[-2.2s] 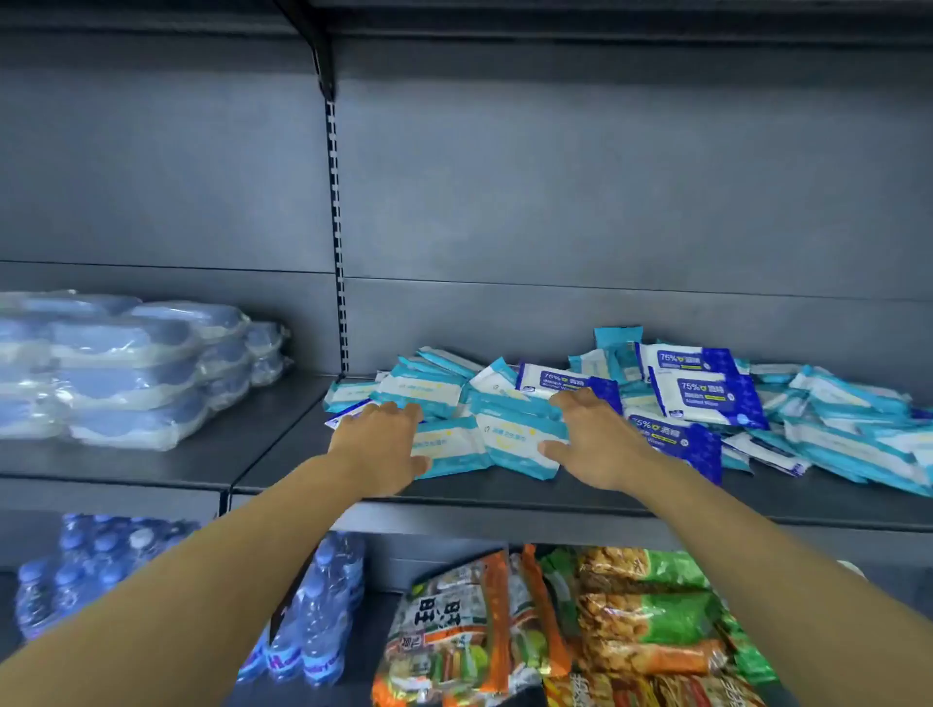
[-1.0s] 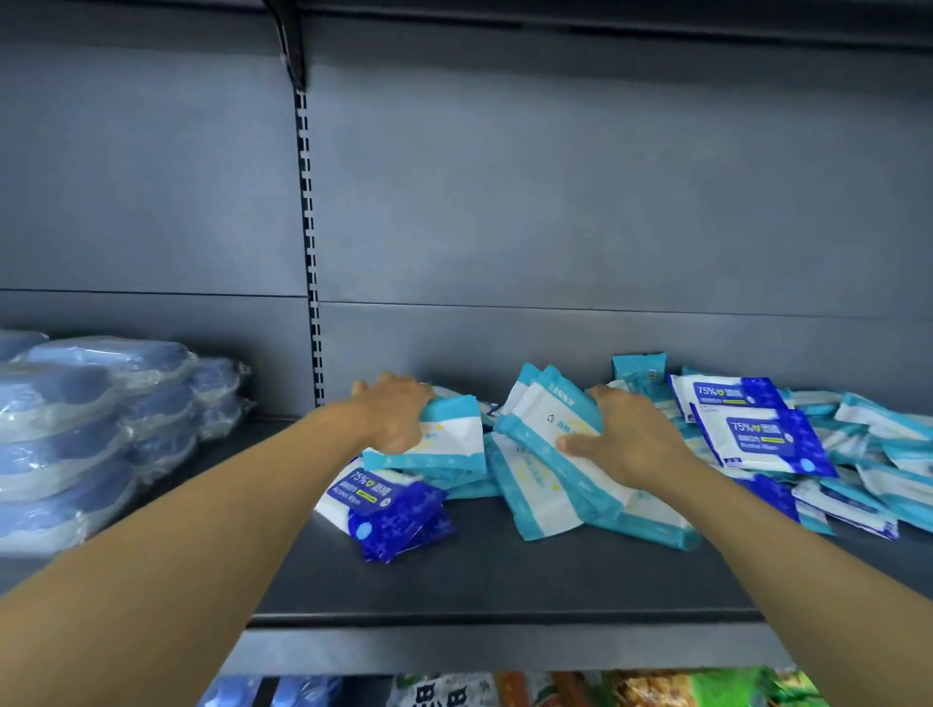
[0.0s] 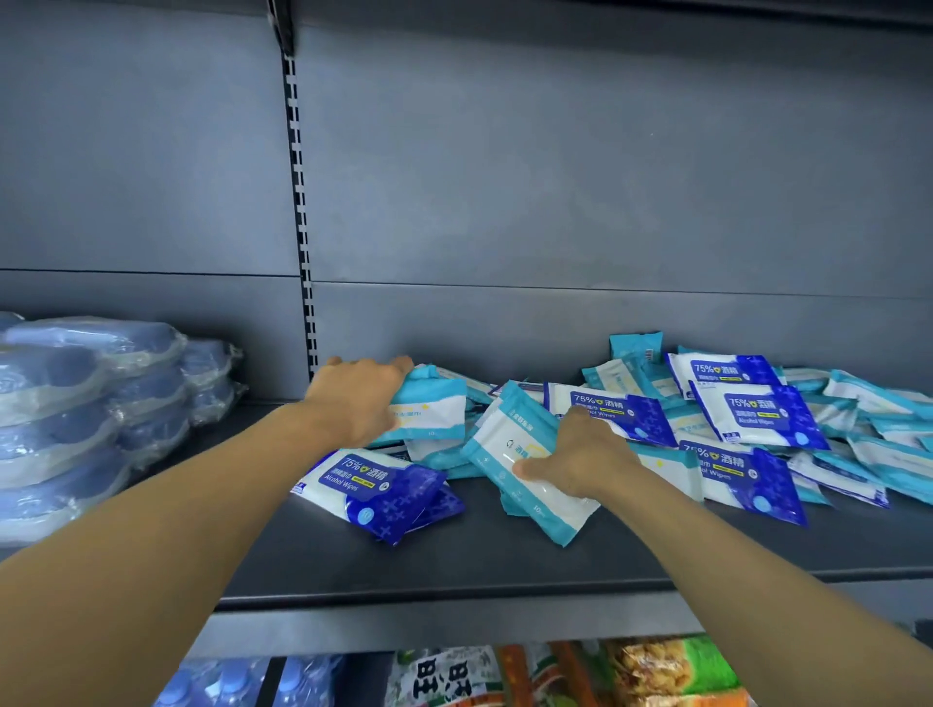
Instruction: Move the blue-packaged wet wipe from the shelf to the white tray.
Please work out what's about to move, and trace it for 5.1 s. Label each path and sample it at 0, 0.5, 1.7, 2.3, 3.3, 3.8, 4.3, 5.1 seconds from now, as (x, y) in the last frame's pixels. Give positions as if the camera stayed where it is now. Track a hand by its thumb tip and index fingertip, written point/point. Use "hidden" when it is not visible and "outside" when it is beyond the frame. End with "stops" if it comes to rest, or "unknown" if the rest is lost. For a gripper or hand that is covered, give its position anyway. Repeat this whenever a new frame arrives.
bunch of light-blue wet wipe packs: (420, 408) (409, 419) (357, 537) outside outside outside outside outside
bunch of light-blue wet wipe packs: (531, 464) (514, 453) (560, 561) outside outside outside outside outside
left hand: (393, 403)/(405, 361) (390, 422)/(394, 373) (357, 514)/(335, 474) outside outside outside outside outside
right hand: (511, 460)/(562, 426) (510, 453)/(543, 411) (541, 505)/(584, 475) outside outside outside outside outside

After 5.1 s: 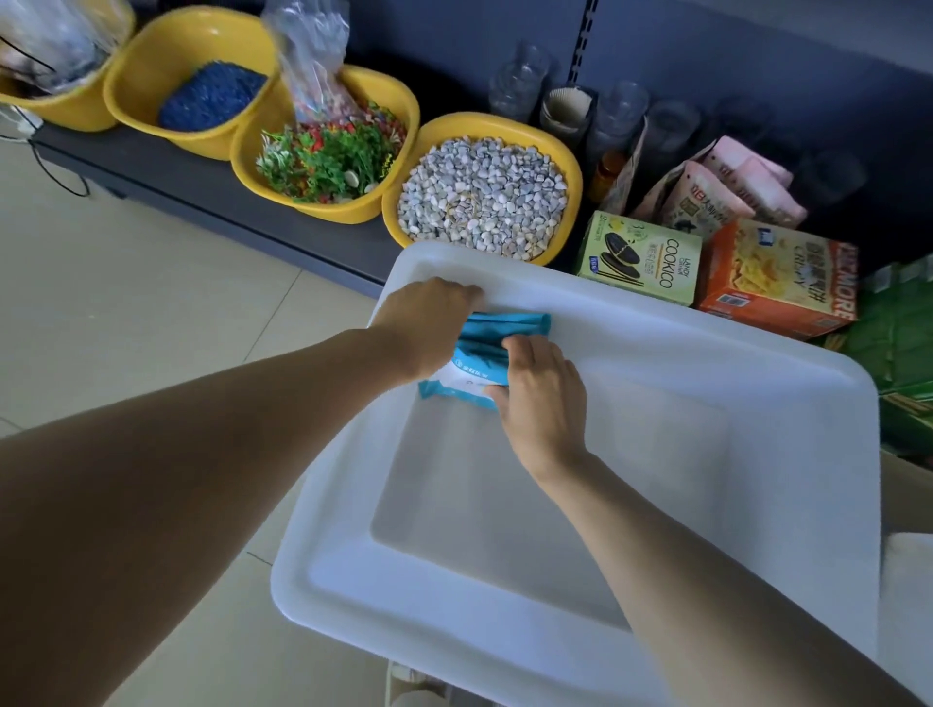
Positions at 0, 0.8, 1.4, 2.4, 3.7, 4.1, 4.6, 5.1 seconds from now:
bunch of light-blue wet wipe packs: (499, 329) (493, 330) (509, 298) stops
bunch of light-blue wet wipe packs: (474, 373) (475, 393) (476, 402) stops
left hand: (438, 319)/(470, 295) (430, 366)/(456, 295) (491, 231)/(480, 174) unknown
right hand: (487, 414)/(513, 366) (499, 384)/(542, 352) (625, 260)/(666, 156) unknown

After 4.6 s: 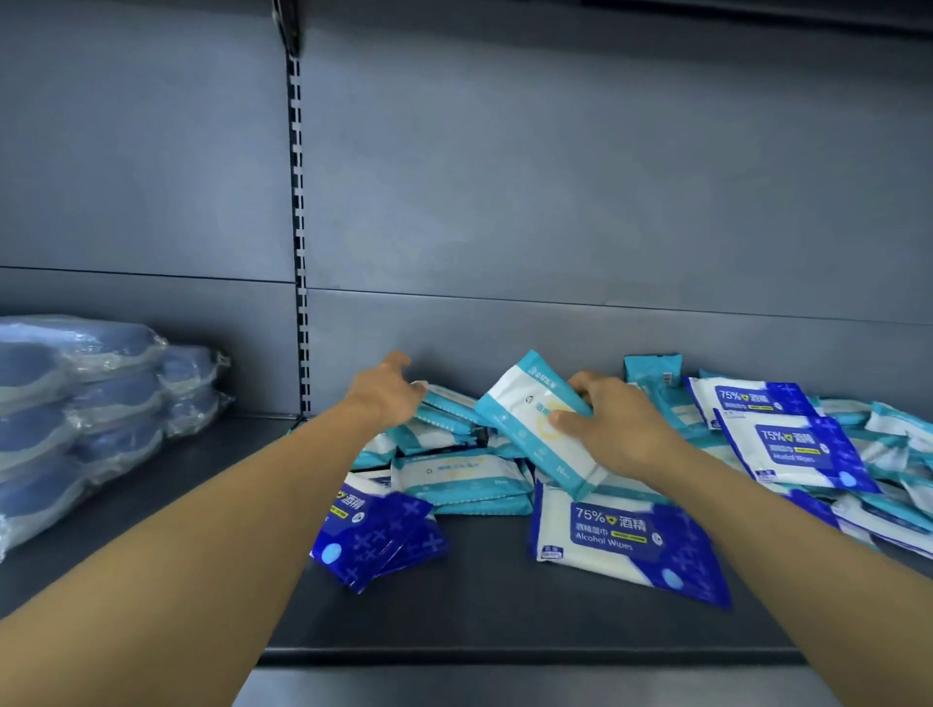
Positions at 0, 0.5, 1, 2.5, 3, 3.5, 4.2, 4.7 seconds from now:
light-blue wet wipe pack: (542, 423) (527, 412) (465, 391) (307, 411) (318, 409) (218, 472) hidden hidden
bunch of light-blue wet wipe packs: (437, 415) (455, 412) (415, 397) (261, 419) (272, 415) (181, 458) hidden hidden
bunch of light-blue wet wipe packs: (462, 483) (462, 483) (462, 483) (472, 493) (480, 466) (434, 421) hidden outside
left hand: (422, 383)/(407, 357) (437, 389)/(399, 392) (399, 366)/(392, 356) (278, 398)/(248, 374) (292, 397)/(258, 375) (225, 425)/(175, 387) outside unknown
right hand: (546, 405)/(555, 397) (536, 400)/(547, 388) (463, 377)/(473, 395) (443, 505)/(456, 442) (447, 461)/(473, 418) (418, 375)/(451, 372) outside outside

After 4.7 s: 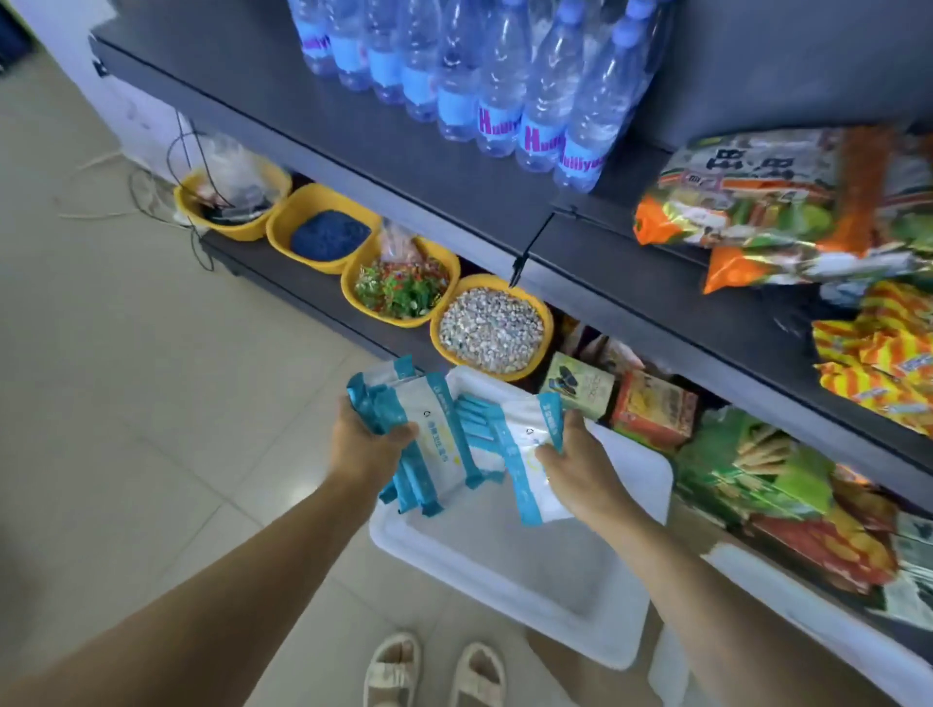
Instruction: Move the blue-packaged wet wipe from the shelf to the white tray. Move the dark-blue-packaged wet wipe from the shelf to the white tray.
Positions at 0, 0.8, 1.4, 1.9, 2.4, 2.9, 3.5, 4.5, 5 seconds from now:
light-blue wet wipe pack: (437, 434) (425, 464) (473, 486) (451, 495) (458, 502) (458, 491) (464, 506) hidden hidden
bunch of light-blue wet wipe packs: (402, 434) (398, 463) (451, 486) (450, 484) (460, 476) (462, 463) (471, 482) hidden hidden
bunch of light-blue wet wipe packs: (534, 455) (466, 458) (473, 459) (473, 459) (473, 459) (473, 459) (473, 459) hidden hidden
left hand: (414, 422)/(380, 399) (409, 458)/(388, 438) (455, 493)/(456, 479) (433, 518)/(427, 485) (438, 499)/(432, 470) (435, 492)/(436, 453) (493, 398)/(502, 365) unknown
right hand: (546, 442)/(547, 428) (469, 463)/(475, 443) (469, 508)/(467, 481) (466, 519)/(473, 483) (477, 504)/(494, 478) (470, 503)/(493, 460) (569, 417)/(585, 380) unknown

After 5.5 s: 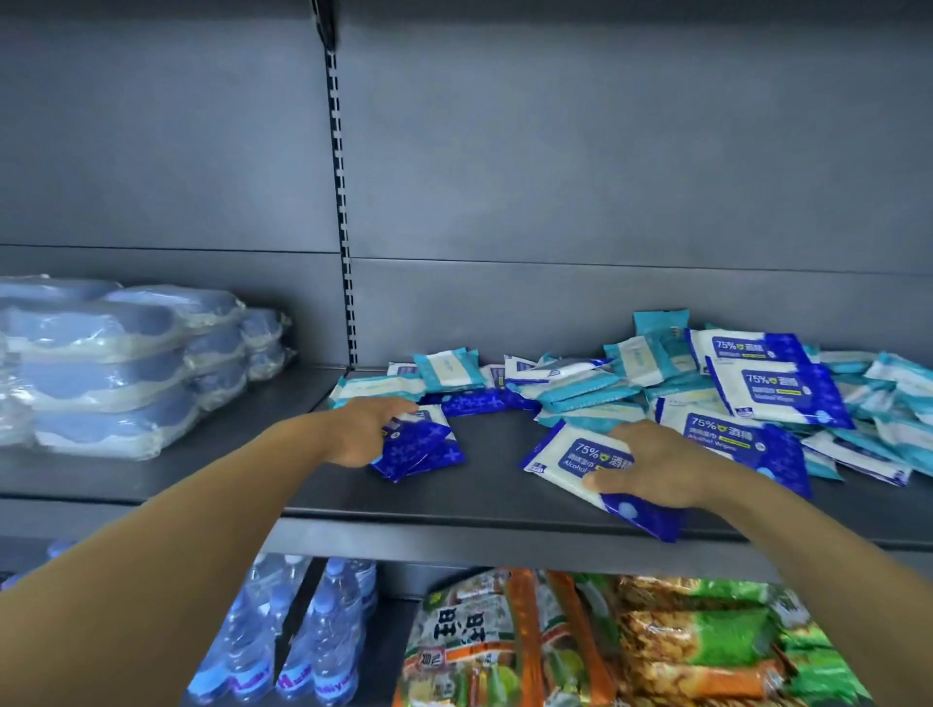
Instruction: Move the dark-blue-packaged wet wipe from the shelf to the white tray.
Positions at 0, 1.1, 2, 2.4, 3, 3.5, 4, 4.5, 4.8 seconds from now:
bunch of dark-blue wet wipe packs: (413, 442) (402, 453) (441, 425) (517, 416) (602, 419) (622, 425) (615, 438) outside outside
dark-blue wet wipe pack: (605, 475) (438, 427) (464, 410) (550, 411) (643, 417) (662, 421) (653, 434) outside outside
dark-blue wet wipe pack: (736, 443) (736, 443) (736, 443) (736, 443) (748, 454) (776, 405) (790, 382) (888, 695) outside
dark-blue wet wipe pack: (778, 392) (778, 392) (778, 392) (778, 392) (778, 392) (777, 382) (791, 376) (865, 655) outside
left hand: (360, 442)/(417, 407) (368, 439)/(362, 394) (447, 409)/(451, 397) (534, 384)/(538, 377) (613, 373)/(612, 381) (625, 371)/(614, 387) (610, 381)/(607, 392) (600, 631)/(623, 655) outside
right hand: (577, 475)/(602, 437) (435, 399)/(454, 405) (453, 392)/(466, 378) (583, 386)/(577, 366) (714, 468)/(743, 425) (763, 408)/(757, 365) (782, 381)/(780, 333) (860, 683)/(879, 639) outside

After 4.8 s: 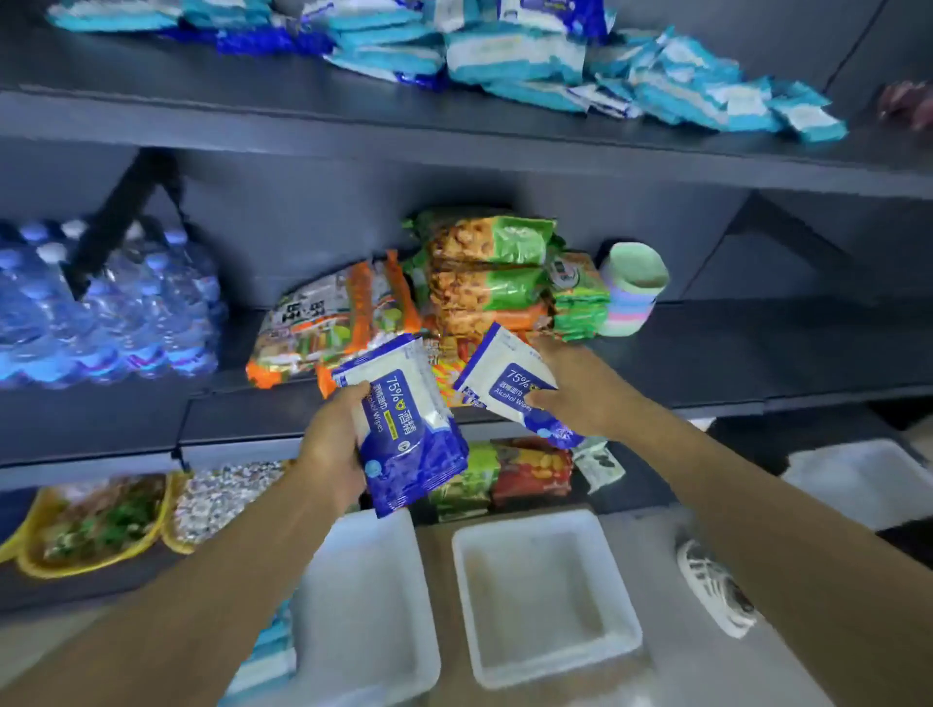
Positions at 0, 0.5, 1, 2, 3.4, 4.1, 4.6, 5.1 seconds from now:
bunch of dark-blue wet wipe packs: (397, 426) (495, 554) (519, 591) (558, 566) (564, 563) (634, 556) hidden hidden
dark-blue wet wipe pack: (405, 424) (498, 556) (520, 594) (557, 571) (556, 565) (624, 560) hidden hidden
dark-blue wet wipe pack: (516, 385) (559, 516) (566, 557) (579, 547) (574, 547) (650, 551) hidden hidden
dark-blue wet wipe pack: (522, 380) (564, 510) (569, 551) (585, 542) (585, 542) (665, 547) hidden hidden
left hand: (376, 384)/(393, 381) (474, 536)/(482, 524) (504, 570)/(504, 566) (548, 571)/(551, 558) (558, 570)/(544, 539) (578, 392)/(569, 382) (650, 170)/(635, 156) (578, 38)/(559, 17)
right hand: (523, 393)/(534, 361) (561, 515)/(565, 495) (564, 549)/(572, 533) (568, 567)/(577, 545) (566, 563)/(568, 531) (620, 401)/(612, 369) (721, 192)/(715, 149) (679, 43)/outside

